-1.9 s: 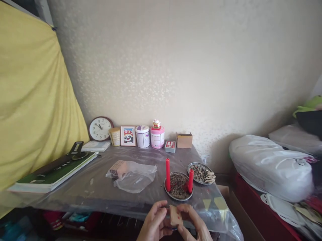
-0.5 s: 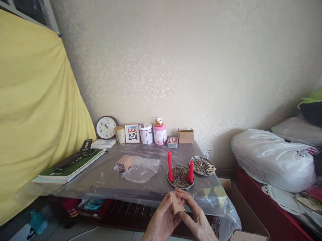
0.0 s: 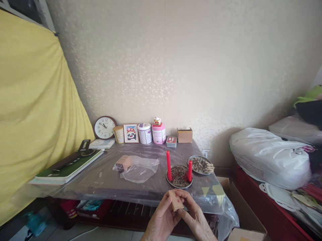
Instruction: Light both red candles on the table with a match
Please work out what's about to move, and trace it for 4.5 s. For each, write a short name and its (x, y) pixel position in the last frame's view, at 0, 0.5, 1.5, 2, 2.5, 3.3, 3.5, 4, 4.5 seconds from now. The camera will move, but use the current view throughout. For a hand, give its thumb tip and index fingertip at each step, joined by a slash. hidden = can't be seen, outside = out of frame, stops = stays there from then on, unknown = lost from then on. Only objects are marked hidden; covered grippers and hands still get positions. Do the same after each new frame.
small tan matchbox: (176, 200) (177, 199) (174, 200) (181, 211) (180, 211) (178, 215) (178, 216) (178, 220) (178, 219)
left hand: (170, 196)/(176, 193) (171, 197)/(176, 193) (168, 196)/(174, 190) (175, 204)/(183, 201) (175, 203)/(182, 201) (175, 205)/(183, 210) (175, 205)/(183, 212) (176, 208)/(184, 211) (175, 207)/(184, 205)
right hand: (179, 208)/(176, 193) (180, 204)/(176, 191) (183, 203)/(179, 190) (186, 197)/(185, 201) (185, 197)/(185, 200) (185, 205)/(182, 208) (185, 207)/(182, 209) (186, 210)/(185, 213) (187, 206)/(187, 208)

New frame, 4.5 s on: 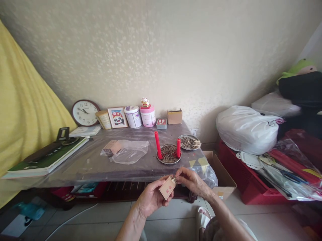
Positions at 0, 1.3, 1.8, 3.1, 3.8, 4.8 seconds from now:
small tan matchbox: (168, 188) (165, 179) (166, 177) (168, 175) stops
left hand: (165, 180)/(173, 177) (161, 175)/(165, 168) stops
right hand: (176, 177)/(176, 179) (172, 183)/(171, 170) (168, 188)/(169, 167) (171, 183)/(171, 168) (172, 182)/(171, 168) (172, 181)/(171, 168)

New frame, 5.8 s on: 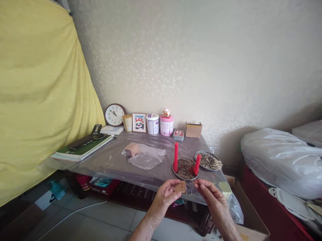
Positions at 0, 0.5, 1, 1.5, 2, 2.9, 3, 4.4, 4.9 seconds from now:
wooden matchstick: (195, 182) (196, 183) (195, 181) (190, 183) (188, 186) (188, 186) (188, 185) (188, 186) (188, 183)
left hand: (180, 192)/(180, 183) (180, 193)/(182, 182) (179, 190)/(180, 181) (178, 188)/(180, 181) (179, 189)/(181, 182) (180, 187)/(182, 183) (180, 187)/(182, 183) (181, 187)/(183, 184) (179, 184)/(181, 181)
right hand: (202, 186)/(199, 181) (202, 184)/(199, 180) (201, 184)/(198, 180) (197, 186)/(195, 182) (194, 192)/(189, 186) (193, 192)/(190, 187) (193, 192)/(190, 187) (193, 191)/(191, 187) (193, 188)/(190, 184)

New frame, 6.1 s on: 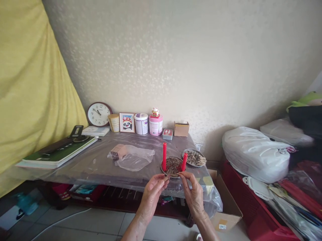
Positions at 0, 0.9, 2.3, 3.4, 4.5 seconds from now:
small tan matchbox: (166, 178) (167, 179) (158, 175) (161, 176) (161, 177)
wooden matchstick: (177, 174) (178, 171) (187, 174) (191, 162) (192, 153)
left hand: (162, 180)/(165, 176) (163, 181)/(166, 177) (155, 176)/(157, 174) (157, 176)/(159, 175) (157, 177)/(159, 176)
right hand: (183, 176)/(181, 174) (182, 177)/(178, 176) (193, 176)/(192, 178) (199, 162)/(198, 162) (197, 155)/(197, 155)

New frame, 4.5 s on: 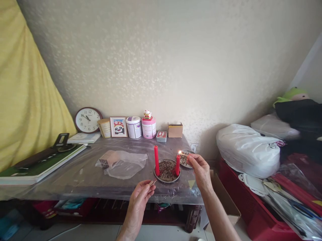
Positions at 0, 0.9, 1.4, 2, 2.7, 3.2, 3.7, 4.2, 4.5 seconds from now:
small tan matchbox: (152, 183) (152, 183) (152, 182) (152, 183) (152, 183) (151, 181) (147, 181) stops
wooden matchstick: (184, 154) (183, 155) (183, 155) (182, 156) (185, 153) (180, 156) (159, 160) (162, 149) (161, 147)
left hand: (148, 184)/(151, 182) (147, 184)/(151, 182) (147, 184)/(151, 182) (147, 184)/(151, 182) (148, 184)/(151, 182) (147, 183)/(150, 181) (143, 182)/(147, 180) stops
right hand: (189, 156)/(189, 156) (188, 157)/(188, 157) (188, 157)/(188, 157) (187, 157)/(188, 158) (190, 156)/(191, 157) (185, 158)/(185, 159) (165, 161)/(165, 162) (166, 151)/(166, 153) (165, 148)/(165, 151)

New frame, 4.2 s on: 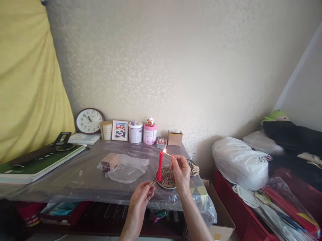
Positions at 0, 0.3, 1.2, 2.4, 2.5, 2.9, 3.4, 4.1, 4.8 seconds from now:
small tan matchbox: (152, 184) (152, 184) (153, 183) (153, 184) (152, 184) (154, 185) (155, 185) (158, 187) (159, 186)
wooden matchstick: (168, 155) (167, 152) (165, 152) (175, 148) (192, 143) (198, 155) (202, 165) (212, 165) (200, 165)
left hand: (148, 185)/(151, 183) (148, 185)/(151, 183) (147, 185)/(151, 183) (149, 185)/(152, 184) (149, 185)/(152, 184) (150, 186)/(153, 184) (151, 186)/(154, 185) (155, 187)/(156, 186) (156, 186)/(157, 186)
right hand: (173, 156)/(172, 159) (171, 154)/(170, 157) (169, 154)/(168, 155) (183, 150)/(182, 154) (198, 147)/(197, 151) (225, 152)/(223, 156) (206, 165)/(206, 168) (216, 164)/(216, 166) (202, 164)/(201, 167)

